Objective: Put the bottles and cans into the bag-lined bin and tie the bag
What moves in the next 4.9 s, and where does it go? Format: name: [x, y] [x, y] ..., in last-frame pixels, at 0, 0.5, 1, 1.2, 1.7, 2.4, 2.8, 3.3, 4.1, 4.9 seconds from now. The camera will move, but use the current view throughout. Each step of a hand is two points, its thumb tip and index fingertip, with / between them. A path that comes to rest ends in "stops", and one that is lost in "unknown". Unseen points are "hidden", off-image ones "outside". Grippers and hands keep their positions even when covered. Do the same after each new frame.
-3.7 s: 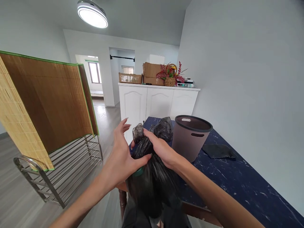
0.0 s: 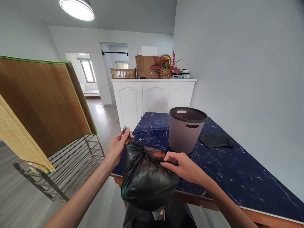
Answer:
filled black trash bag: [149, 177] [149, 179] [226, 175] [269, 171] [253, 160] [259, 160] stops
black bin liner bag: [216, 141] [216, 141] [216, 141] [216, 141] [216, 141] [216, 141] [213, 138] [208, 145] [179, 161] [164, 144]
left hand: [130, 129]/[132, 136] [134, 128]/[137, 134] [124, 140]/[128, 145] [128, 145]/[130, 150] [130, 148]/[130, 153] [131, 149]/[131, 154] [131, 150]/[130, 155] [130, 150]/[129, 155] [162, 153]/[160, 160] [138, 133]/[144, 131]
right hand: [161, 164]/[164, 167] [146, 156]/[146, 156] [231, 149]/[232, 148] [266, 149]/[266, 146] [254, 144]/[262, 148] [216, 160]/[212, 155] [197, 144]/[201, 142] [197, 159]/[196, 152] [192, 157]/[186, 155] [169, 163]/[172, 157]

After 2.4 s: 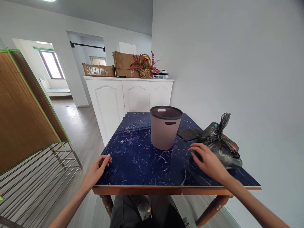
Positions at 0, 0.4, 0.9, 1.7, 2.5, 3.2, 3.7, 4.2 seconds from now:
black bin liner bag: [189, 134] [188, 134] [185, 141] [159, 162] [145, 147] [136, 158] [138, 163] [132, 190]
left hand: [111, 156]/[111, 162] [111, 157]/[110, 163] [110, 157]/[109, 163] [143, 156]/[142, 163] [117, 137]/[124, 135] [105, 142]/[105, 140] [120, 160]/[114, 175] [86, 158]/[81, 168]
right hand: [192, 153]/[189, 149] [177, 141]/[180, 138] [178, 155]/[176, 149] [171, 155]/[166, 154] [151, 165]/[154, 158] [158, 149]/[154, 160] [130, 168]/[134, 149] [174, 157]/[178, 148]

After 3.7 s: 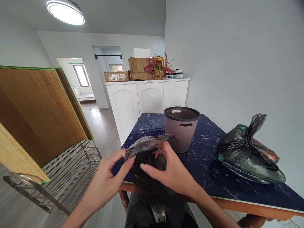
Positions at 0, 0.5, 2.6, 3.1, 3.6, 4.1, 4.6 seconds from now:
black bin liner bag: [151, 161] [152, 183] [189, 135] [190, 125] [179, 114] [177, 115] [178, 123]
left hand: [135, 157]/[130, 170] [107, 153]/[103, 160] [140, 102]/[144, 115] [149, 95]/[149, 107] [150, 102]/[149, 109] [155, 109]/[155, 107] [160, 136]/[160, 135]
right hand: [144, 165]/[148, 148] [189, 159]/[193, 150] unknown

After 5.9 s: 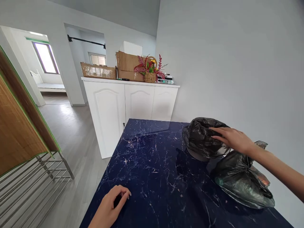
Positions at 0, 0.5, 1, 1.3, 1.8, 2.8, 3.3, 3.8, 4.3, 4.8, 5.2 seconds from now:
filled black trash bag: [242, 181] [242, 181] [242, 181] [242, 181] [242, 181] [157, 150] [153, 150] [154, 153] [159, 154] [150, 156] [154, 161]
black bin liner bag: [205, 136] [212, 137] stops
left hand: [128, 193]/[130, 198] [129, 194]/[130, 198] [129, 191]/[130, 196] [132, 189]/[130, 195] [137, 187]/[133, 194] [158, 161]/[155, 154] [143, 150]/[144, 152] [147, 154]/[147, 155] [140, 153]/[138, 151] [133, 159]/[134, 156] [153, 186]/[154, 184]
right hand: [213, 135]/[210, 130] [188, 189]/[184, 188] [189, 192]/[186, 192] [192, 192]/[188, 193] [240, 190]/[234, 182] [166, 159]/[165, 159] [171, 154]/[171, 156] [171, 156]/[170, 158] [186, 150]/[186, 149] [159, 164]/[153, 158] [159, 189]/[163, 191]

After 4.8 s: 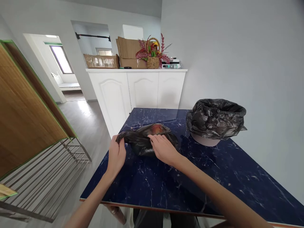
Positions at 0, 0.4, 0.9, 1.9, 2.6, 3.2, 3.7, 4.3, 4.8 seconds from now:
filled black trash bag: [147, 139] [151, 144] [154, 147] [153, 148] [148, 150] [150, 149] [149, 146] [149, 146] [147, 150]
clear bottle with teal cap: hidden hidden [149, 156] [140, 156] [107, 145] [109, 149] stops
clear bottle with teal cap: hidden hidden hidden hidden hidden hidden [136, 154] [138, 147] [80, 165]
left hand: [123, 137]/[126, 136] [143, 162]/[145, 161] [134, 162]/[137, 160] [125, 151]/[126, 143] [104, 125]/[102, 124] [127, 152]/[126, 149] [130, 156]/[126, 156] [133, 150]/[127, 149] [41, 154]/[50, 142]
right hand: [151, 144]/[147, 139] [150, 165]/[153, 167] [166, 159]/[161, 159] [172, 155]/[168, 155] [171, 158]/[167, 159] [170, 160]/[166, 161] [171, 158]/[165, 152] stops

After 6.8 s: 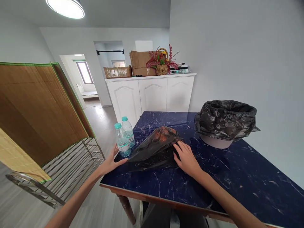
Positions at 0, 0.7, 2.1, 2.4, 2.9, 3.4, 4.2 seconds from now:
filled black trash bag: [156, 149] [157, 146] [156, 150] [158, 149] [171, 137] [173, 143] [165, 148]
orange soda can: hidden [164, 140] [111, 161] [113, 160] [115, 158] stops
red-orange soda can: hidden hidden [163, 132] hidden hidden hidden [183, 138]
left hand: [125, 157]/[121, 142] [154, 157]/[160, 150] [120, 163]/[114, 158] [121, 162]/[114, 159] [115, 169]/[104, 155] [155, 188]/[161, 179] [175, 165]/[171, 152]
right hand: [175, 153]/[171, 142] [165, 142]/[167, 134] [171, 157]/[164, 152] [166, 144]/[159, 138] [164, 134]/[164, 127] [165, 140]/[168, 131] [178, 137]/[177, 131]

